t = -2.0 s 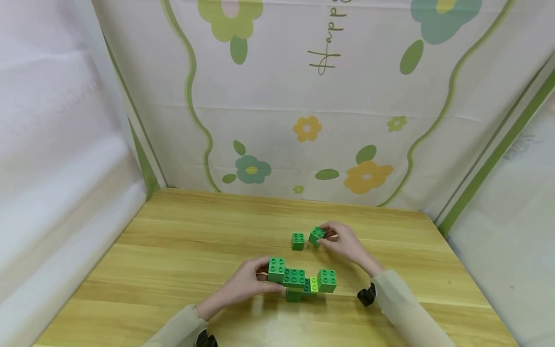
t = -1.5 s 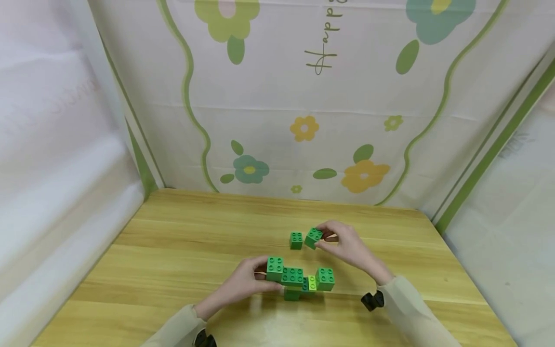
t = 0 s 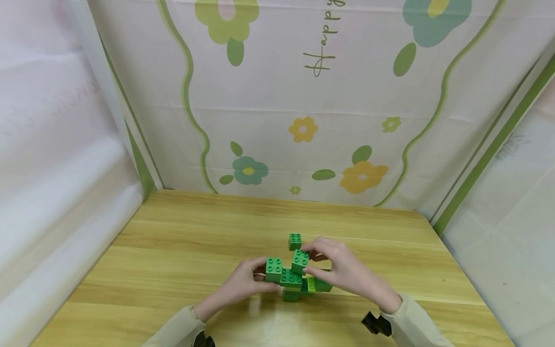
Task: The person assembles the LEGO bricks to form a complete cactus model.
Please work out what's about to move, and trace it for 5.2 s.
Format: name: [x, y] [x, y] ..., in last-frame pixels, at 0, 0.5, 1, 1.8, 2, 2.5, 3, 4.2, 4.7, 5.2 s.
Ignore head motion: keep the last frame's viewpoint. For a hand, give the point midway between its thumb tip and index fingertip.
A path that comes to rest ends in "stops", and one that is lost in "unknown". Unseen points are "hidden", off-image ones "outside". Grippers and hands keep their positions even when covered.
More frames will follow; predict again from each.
right hand: [302, 264] [299, 268] [298, 270] [299, 275] [299, 275] [298, 275] [299, 275] [307, 244] [305, 239] [301, 240]

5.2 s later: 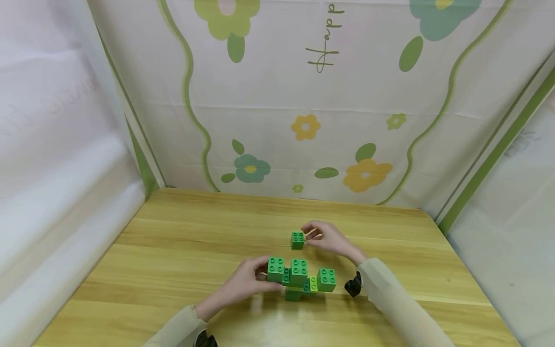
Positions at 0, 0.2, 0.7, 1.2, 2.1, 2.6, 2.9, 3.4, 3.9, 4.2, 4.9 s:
green 2x2 LEGO brick: [297, 240] [297, 240] [298, 241] [300, 243] [303, 245] [303, 244] [304, 244] [303, 249] [301, 257] [301, 260] [300, 263]
right hand: [304, 239] [302, 240] [302, 241] [304, 243] [307, 246] [308, 245] [309, 244] [308, 250] [308, 258] [308, 259] [305, 262]

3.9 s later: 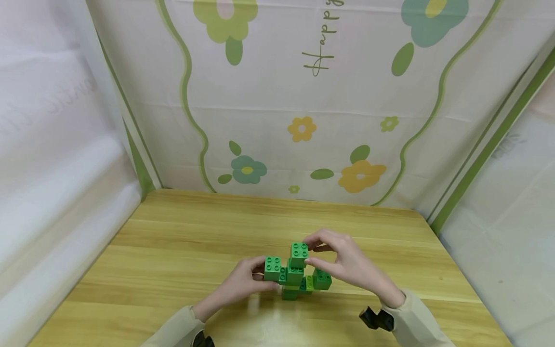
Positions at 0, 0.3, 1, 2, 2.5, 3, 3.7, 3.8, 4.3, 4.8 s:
right hand: [304, 256] [304, 257] [301, 260] [299, 264] [298, 265] [298, 266] [312, 265] [315, 268] [323, 281] [324, 280]

